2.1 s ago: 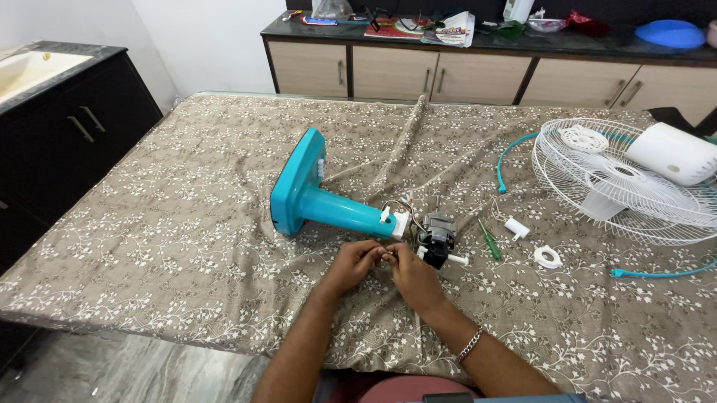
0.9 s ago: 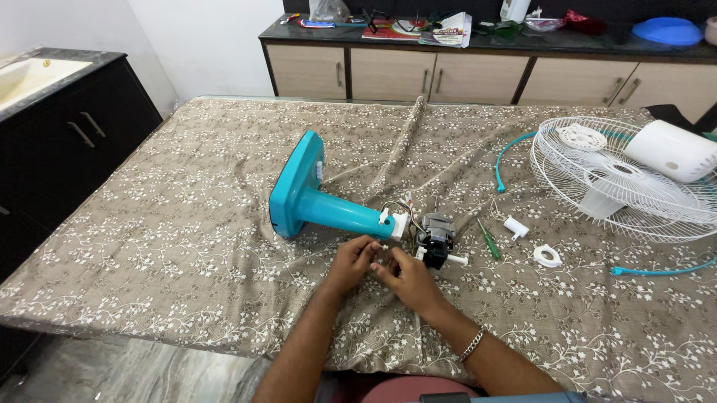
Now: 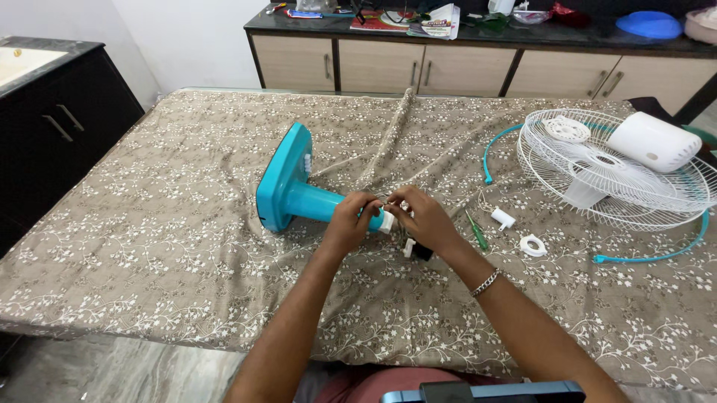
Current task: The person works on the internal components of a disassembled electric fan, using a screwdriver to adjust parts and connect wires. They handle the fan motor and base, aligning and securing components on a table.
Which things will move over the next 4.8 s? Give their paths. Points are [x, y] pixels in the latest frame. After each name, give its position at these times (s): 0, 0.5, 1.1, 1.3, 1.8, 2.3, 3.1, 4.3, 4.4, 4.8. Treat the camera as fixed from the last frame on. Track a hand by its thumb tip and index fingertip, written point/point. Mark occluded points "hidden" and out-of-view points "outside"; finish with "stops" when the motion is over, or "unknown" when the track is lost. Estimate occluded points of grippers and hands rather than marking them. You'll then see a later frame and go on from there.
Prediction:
small metal bolt: [382, 204] hidden hidden hidden hidden hidden hidden hidden hidden [383, 219]
left hand: [378, 204]/[375, 202] [380, 214]/[378, 210] [376, 216]/[376, 213] [375, 216]/[375, 214] [375, 217]/[373, 214] [386, 230]/[382, 213] [382, 224]/[376, 212] stops
right hand: [387, 210]/[392, 198] [386, 233]/[387, 210] [380, 235]/[386, 212] [380, 235]/[391, 202] [380, 234]/[387, 214] [392, 212]/[394, 218] [388, 217]/[392, 214] stops

